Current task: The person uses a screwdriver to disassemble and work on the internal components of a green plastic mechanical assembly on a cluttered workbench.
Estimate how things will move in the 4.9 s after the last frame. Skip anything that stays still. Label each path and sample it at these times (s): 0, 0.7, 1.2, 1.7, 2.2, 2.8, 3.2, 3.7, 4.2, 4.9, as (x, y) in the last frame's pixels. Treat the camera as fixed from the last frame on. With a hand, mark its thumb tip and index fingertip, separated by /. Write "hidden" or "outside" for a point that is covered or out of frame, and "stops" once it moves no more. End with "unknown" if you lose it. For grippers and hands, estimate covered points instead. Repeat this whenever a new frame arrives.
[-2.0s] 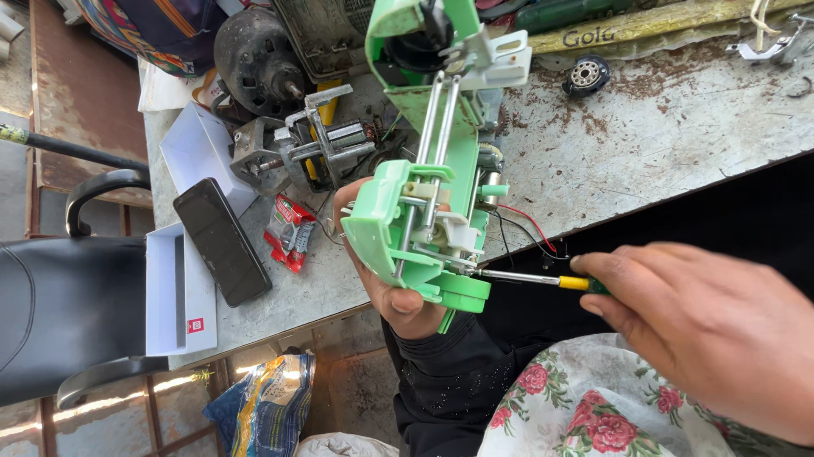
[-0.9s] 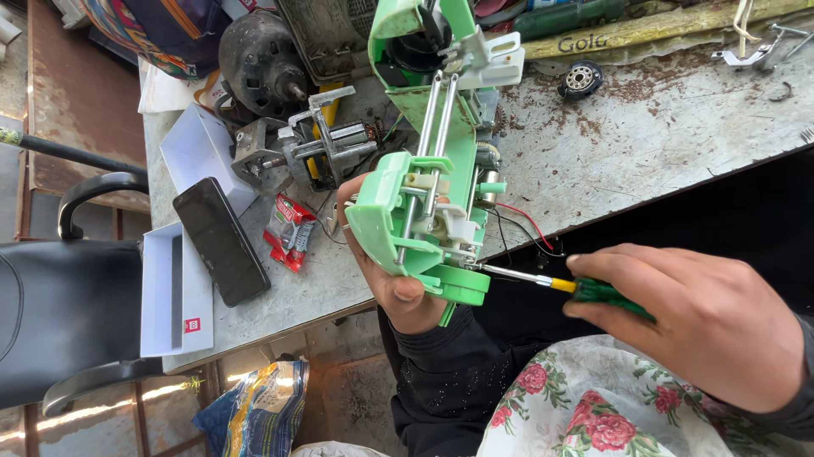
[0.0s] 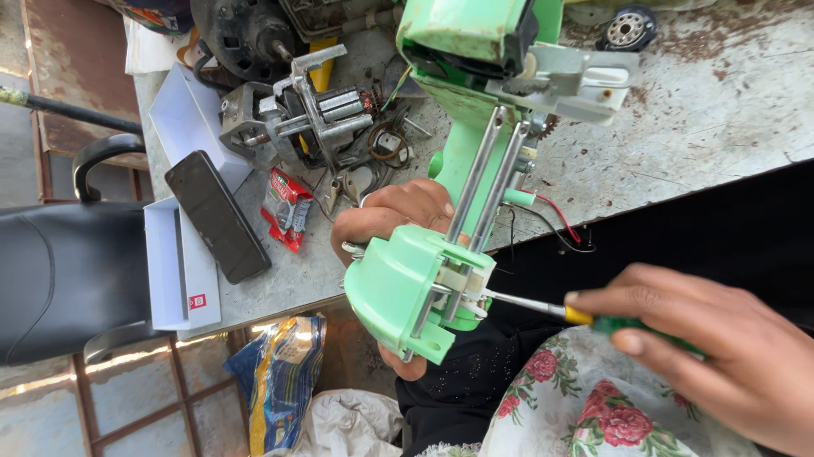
green plastic mini sewing machine assembly: (468, 171) (467, 173) (417, 144) (389, 139) (414, 169) (429, 167) (428, 155) (399, 137) (421, 126) (423, 117)
screwdriver with green and yellow handle: (580, 315) (573, 288) (658, 288) (626, 221) (560, 246) (536, 267) (541, 284) (524, 315) (545, 281) (551, 214)
left hand: (409, 373)/(402, 234) (431, 382)/(407, 224) (361, 320)/(337, 159) (336, 280)/(334, 152) (364, 322)/(347, 180) (374, 326)/(360, 186) (361, 317)/(382, 178) (329, 333)/(356, 195) (350, 323)/(374, 178) (363, 300)/(379, 167)
right hand: (614, 343)/(585, 295) (572, 300)/(575, 282) (679, 319)/(653, 278) (666, 283)/(577, 217) (533, 273)/(518, 244) (510, 288)/(505, 259) (545, 301)/(499, 266) (518, 288)/(493, 271) (541, 283)/(506, 269) (526, 259)/(527, 232)

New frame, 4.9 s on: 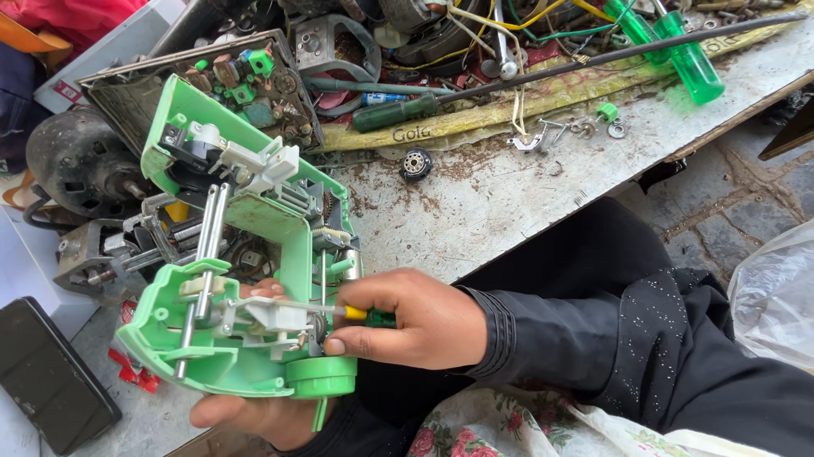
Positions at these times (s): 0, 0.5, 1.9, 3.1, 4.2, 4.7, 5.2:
green plastic mini sewing machine assembly: (254, 251) (257, 262) (350, 216) (364, 213) (358, 207) (366, 206) (368, 217)
screwdriver with green and yellow handle: (355, 314) (372, 298) (476, 315) (459, 287) (456, 283) (480, 320) (480, 322)
left hand: (191, 426)/(218, 296) (246, 420)/(187, 307) (432, 350)/(355, 259) (436, 349)/(359, 263) (432, 348)/(354, 259) (438, 348)/(357, 261) (449, 360)/(366, 270)
right hand: (338, 351)/(342, 331) (358, 335)/(352, 334) (435, 298)/(420, 296) (435, 299)/(423, 291) (436, 296)/(421, 286) (437, 293)/(428, 291) (441, 289)/(435, 299)

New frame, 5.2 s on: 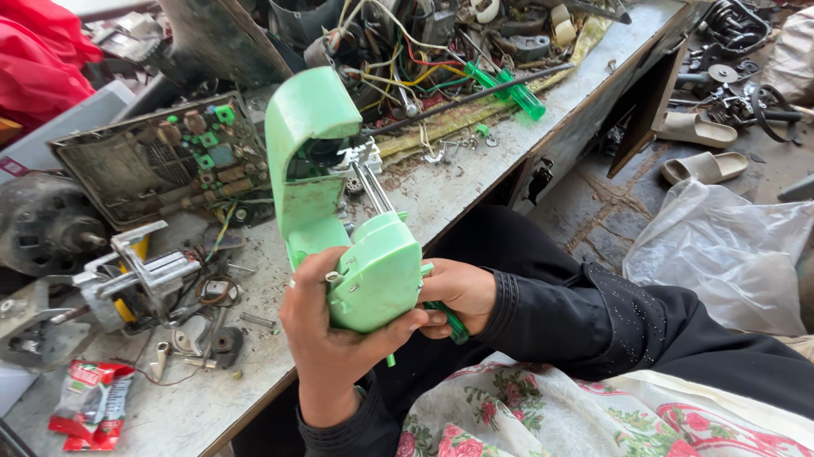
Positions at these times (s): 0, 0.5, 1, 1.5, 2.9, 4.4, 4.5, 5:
green plastic mini sewing machine assembly: (343, 207) (342, 207) (335, 209) (339, 206) (240, 265) (257, 262) stops
screwdriver with green and yellow handle: (439, 308) (433, 308) (420, 282) (413, 282) (344, 318) (364, 317) (364, 315) (370, 345)
left hand: (427, 315)/(346, 253) (419, 313)/(342, 250) (412, 317)/(334, 253) (409, 317)/(334, 254) (155, 369)/(180, 280) (205, 365)/(170, 297) (214, 363)/(170, 301) (202, 370)/(163, 305)
right hand: (401, 287)/(397, 300) (400, 294)/(387, 292) (398, 295)/(390, 297) (398, 296)/(385, 294) (320, 341)/(300, 328) (328, 347)/(312, 328) (329, 349)/(314, 326) (331, 351)/(304, 346)

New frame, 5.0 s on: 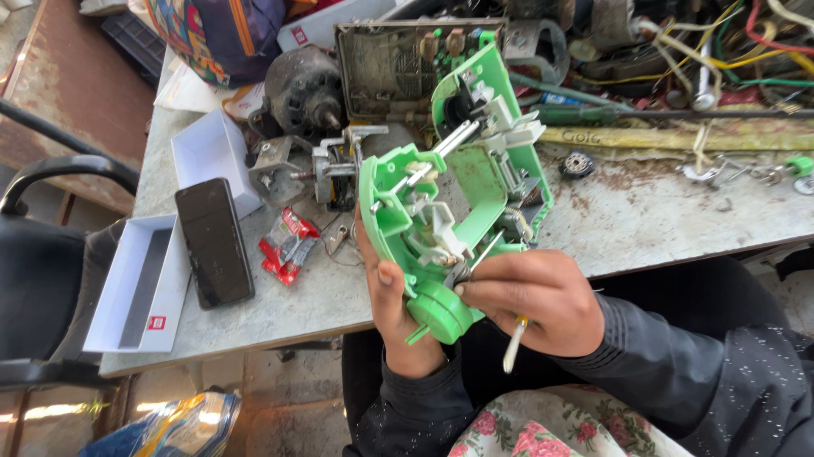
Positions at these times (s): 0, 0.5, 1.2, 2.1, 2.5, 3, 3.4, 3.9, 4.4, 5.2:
green plastic mini sewing machine assembly: (455, 193) (448, 205) (456, 190) (462, 182) (466, 179) (466, 171) stops
screwdriver with green and yellow handle: (521, 322) (513, 337) (525, 322) (543, 321) (537, 314) (525, 313) (518, 317) (516, 321) (524, 319) (517, 316)
left hand: (380, 265)/(370, 189) (378, 269)/(376, 193) (429, 355)/(348, 186) (474, 320)/(351, 188) (481, 320)/(346, 191) (477, 308)/(342, 188) (474, 307)/(335, 188) (502, 294)/(361, 179) (466, 299)/(335, 187) (463, 299)/(336, 187)
right hand: (480, 303)/(462, 288) (479, 316)/(460, 294) (481, 291)/(475, 275) (490, 302)/(481, 280) (487, 299)/(478, 278) (485, 301)/(479, 274) (480, 302)/(473, 280) (493, 322)/(491, 300) (508, 323)/(500, 294) (497, 320)/(494, 295)

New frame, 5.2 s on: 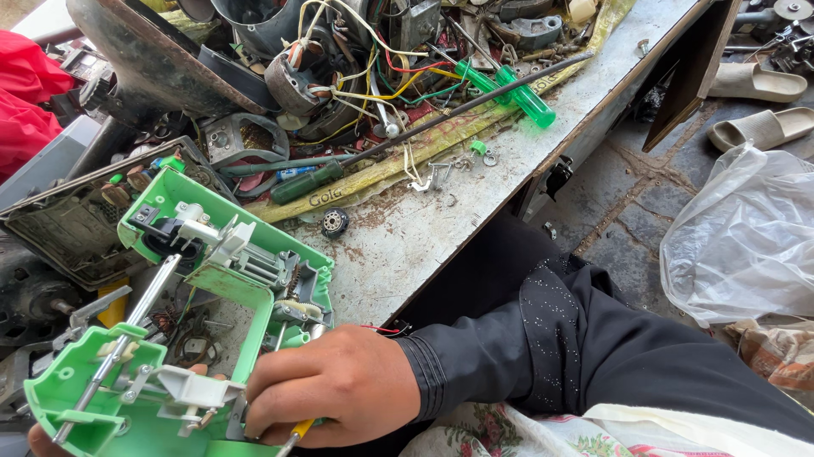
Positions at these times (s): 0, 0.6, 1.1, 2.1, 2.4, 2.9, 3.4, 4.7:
green plastic mini sewing machine assembly: (197, 324) (195, 329) (196, 321) (199, 320) (181, 337) (175, 332) (181, 331) (172, 347)
screwdriver with green and yellow handle: (301, 429) (303, 440) (307, 436) (313, 426) (316, 418) (313, 396) (310, 418) (330, 405)
left hand: (237, 453)/(37, 431) (238, 444)/(45, 420) (245, 435)/(55, 410) (244, 443)/(56, 413) outside/(58, 422) outside/(61, 413) outside/(48, 423) outside/(80, 399)
right hand: (285, 447)/(265, 429) (284, 443)/(263, 438) (282, 440)/(261, 436) (283, 430)/(254, 428) (280, 429)/(252, 418) (277, 418)/(253, 414) (275, 429)/(246, 417) (296, 424)/(264, 412)

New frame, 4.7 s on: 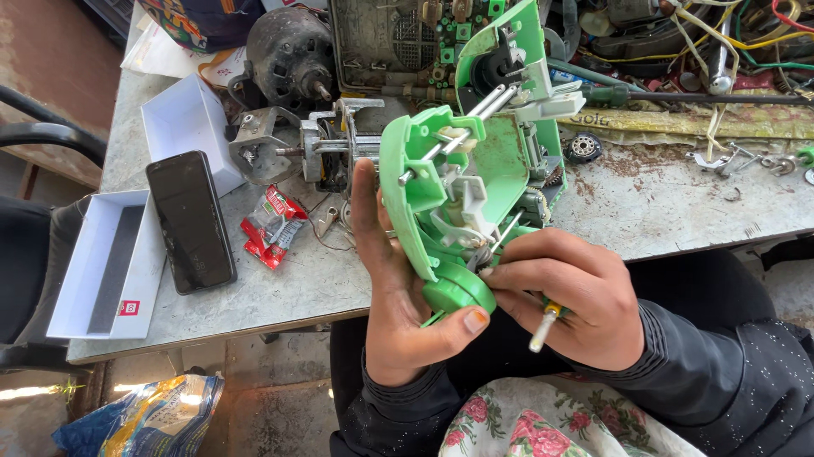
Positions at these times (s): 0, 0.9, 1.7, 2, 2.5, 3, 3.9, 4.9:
green plastic mini sewing machine assembly: (471, 165) (467, 166) (469, 165) (471, 164) (460, 162) (453, 164) (436, 199) (423, 208)
screwdriver with green and yellow handle: (552, 310) (549, 315) (567, 297) (559, 318) (723, 159) (796, 116) (489, 319) (490, 339)
small metal pin: hidden hidden hidden (500, 298) (632, 156) (732, 142) hidden hidden
left hand: (475, 306)/(361, 163) (470, 311)/(356, 167) (467, 308)/(358, 161) (471, 309)/(358, 162) (466, 289)/(347, 156) (359, 272)/(339, 166) (321, 245)/(371, 200) (317, 280)/(359, 209)
right hand: (496, 302)/(492, 275) (497, 284)/(492, 272) (502, 288)/(493, 270) (508, 291)/(499, 276) (653, 151)/(662, 135) (749, 132)/(769, 119) (555, 357)/(507, 312) (552, 386)/(508, 339)

